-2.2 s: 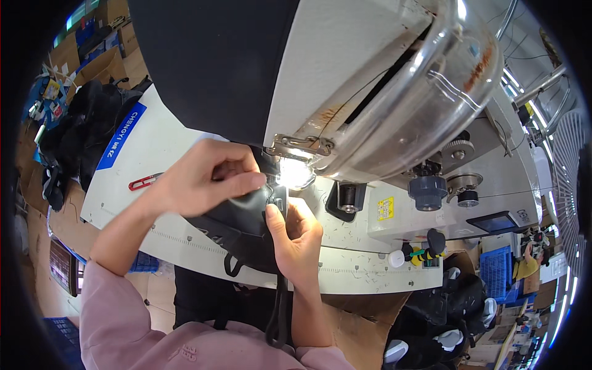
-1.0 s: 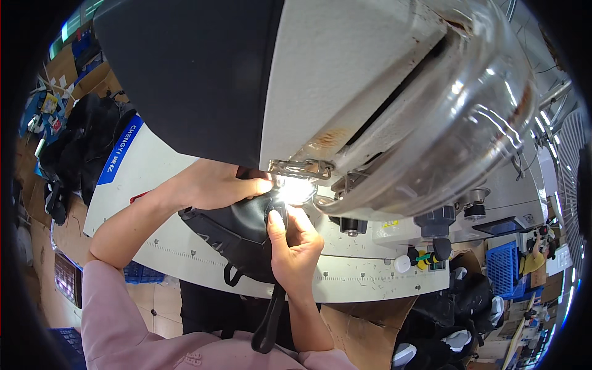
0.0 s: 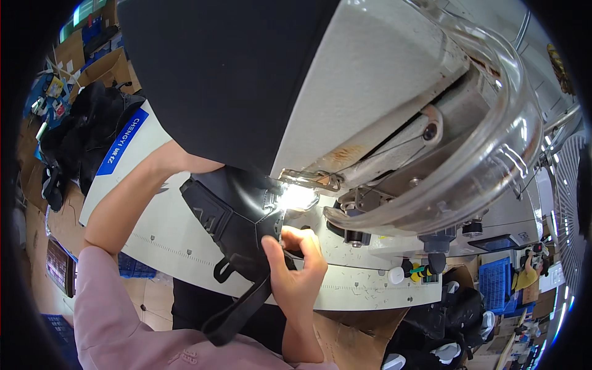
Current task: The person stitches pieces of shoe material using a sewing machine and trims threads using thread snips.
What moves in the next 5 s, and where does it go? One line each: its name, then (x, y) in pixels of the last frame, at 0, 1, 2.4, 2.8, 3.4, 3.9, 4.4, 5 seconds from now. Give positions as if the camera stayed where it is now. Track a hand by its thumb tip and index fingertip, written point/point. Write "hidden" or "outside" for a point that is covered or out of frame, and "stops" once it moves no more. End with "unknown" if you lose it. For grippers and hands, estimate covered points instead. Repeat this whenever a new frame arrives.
black boot upper with strap: (237, 215) (250, 237) (243, 221) (251, 224) (243, 219) (270, 227) (267, 229) (256, 221)
left hand: (251, 161)/(253, 154) (276, 212)/(237, 201) (266, 183)/(269, 184) (247, 201)/(249, 189) (254, 198)/(250, 188) (276, 237)/(267, 218) (259, 224)/(254, 204) (253, 241)/(251, 200)
right hand: (273, 237)/(282, 233) (274, 249)/(284, 246) (279, 228)/(283, 228) (287, 225)/(290, 224) (276, 225)/(283, 227) (314, 222)/(318, 211) (302, 223)/(307, 220) (303, 218)/(303, 219)

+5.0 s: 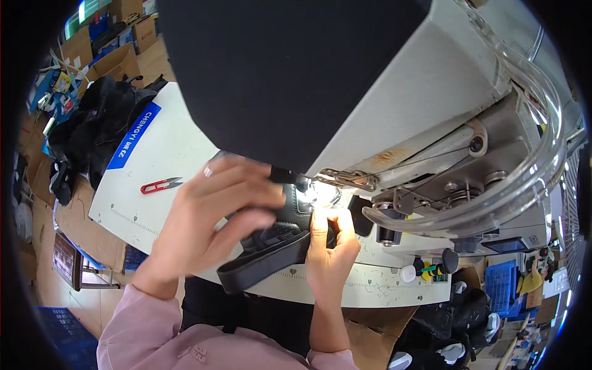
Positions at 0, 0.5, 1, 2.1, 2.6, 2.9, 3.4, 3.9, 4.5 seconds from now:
black boot upper with strap: (276, 217) (267, 201) (274, 203) (274, 208) (264, 199) (264, 193) (265, 193) (274, 198) (268, 191)
left hand: (278, 239)/(276, 197) (299, 265)/(301, 263) (267, 250)/(265, 249) (253, 231)/(250, 218) (304, 261)/(310, 250) (293, 256)/(297, 244) (267, 236)/(263, 228) (250, 213)/(246, 189) (246, 203)/(270, 183)
right hand: (323, 215)/(322, 216) (330, 190)/(325, 179) (323, 184)/(323, 186) (327, 187)/(335, 190) (320, 200)/(320, 190) (319, 196)/(320, 186) (329, 196)/(326, 186) (341, 193)/(328, 186) (331, 201)/(332, 188)

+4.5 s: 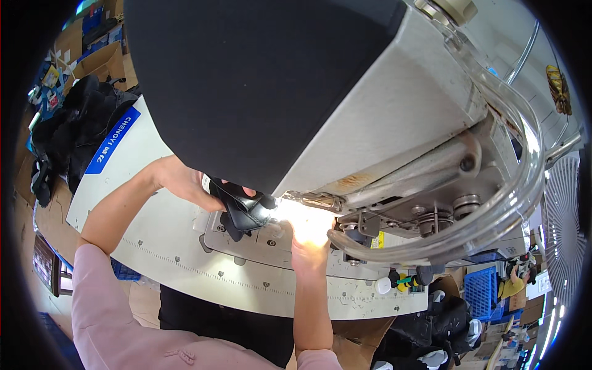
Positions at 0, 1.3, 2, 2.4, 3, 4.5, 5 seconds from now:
left hand: (218, 217)/(242, 198) (233, 216)/(219, 195) (235, 214)/(222, 197) (233, 211)/(223, 196) (232, 215)/(223, 196) (226, 223)/(222, 203) (228, 218)/(221, 195)
right hand: (304, 216)/(304, 203) (297, 209)/(300, 202) (291, 221)/(300, 216) (303, 215)/(300, 208) (293, 208)/(296, 211) (271, 227)/(275, 207) (262, 227)/(273, 204)

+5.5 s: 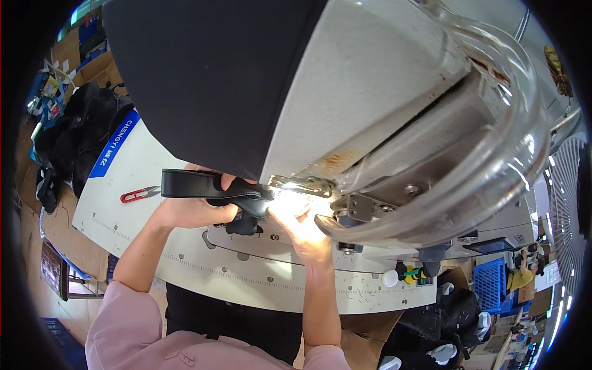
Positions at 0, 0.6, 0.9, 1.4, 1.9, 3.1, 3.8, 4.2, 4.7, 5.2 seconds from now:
black boot upper with strap: (242, 203) (244, 203) (213, 186) (147, 185) (210, 297) (229, 252) (226, 249) (227, 247) (228, 245) (232, 241)
left hand: (233, 209)/(220, 188) (233, 210)/(225, 191) (190, 164)/(168, 146) (75, 126)/(55, 119) (198, 231)/(212, 215) (245, 166)/(247, 155) (246, 152)/(247, 144) (245, 145)/(246, 139) (246, 144)/(247, 141) (241, 150)/(243, 148)
right hand: (276, 212)/(282, 198) (273, 213)/(283, 193) (316, 222)/(324, 218) (169, 250)/(173, 242) (242, 271)/(245, 267) (269, 232)/(272, 228) (270, 228)/(270, 222) (273, 223)/(273, 220) (274, 222)/(272, 222) (280, 224)/(275, 222)

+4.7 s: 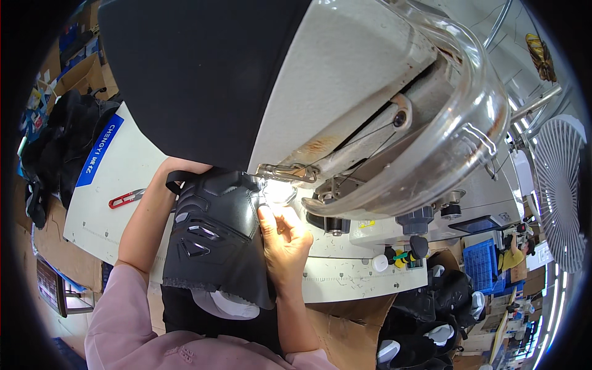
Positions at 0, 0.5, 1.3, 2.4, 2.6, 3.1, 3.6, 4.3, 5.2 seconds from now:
black boot upper with strap: (218, 240) (222, 236) (244, 297) (283, 292) (285, 296) (281, 306) (291, 303) (493, 332) hidden
red thread snips: (128, 198) (128, 198) (174, 234) (192, 291) (192, 281) (228, 240) (244, 279) (197, 199) (134, 194)
left hand: (229, 140)/(230, 136) (224, 146)/(227, 143) (176, 235)/(173, 217) (189, 297)/(188, 284) (186, 283)/(191, 272) (227, 242)/(231, 235) (227, 271)/(242, 254) (190, 195)/(196, 185) (78, 133)/(64, 125)
right hand: (262, 214)/(260, 214) (268, 215)/(262, 214) (253, 292)/(261, 284) (241, 320)/(250, 315) (251, 334)/(255, 333) (253, 352)/(254, 349) (327, 308)/(346, 290) (472, 362)/(480, 351) (363, 297)/(364, 294)

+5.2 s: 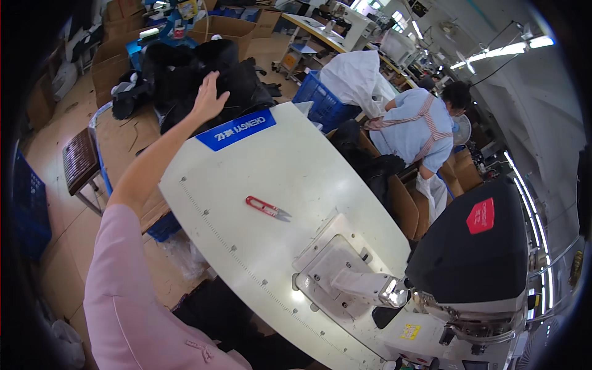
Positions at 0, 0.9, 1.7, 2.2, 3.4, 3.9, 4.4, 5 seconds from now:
black boot upper with strap: (231, 91) (284, 256) (294, 296) (288, 296) (284, 291) (284, 292) (292, 293) (301, 295)
left hand: (226, 91)/(219, 70) (286, 285)/(302, 265) (372, 275)/(357, 280) (380, 269)/(383, 257) (362, 254)/(366, 242) (363, 244)/(367, 235) (362, 235)/(368, 228) (363, 234)/(367, 230)
right hand: outside (237, 333)/(249, 312) (351, 335)/(359, 329) (364, 316)/(368, 317) (359, 314)/(366, 311) (363, 311)/(366, 311) (367, 307)/(369, 306) (375, 306)/(376, 307)

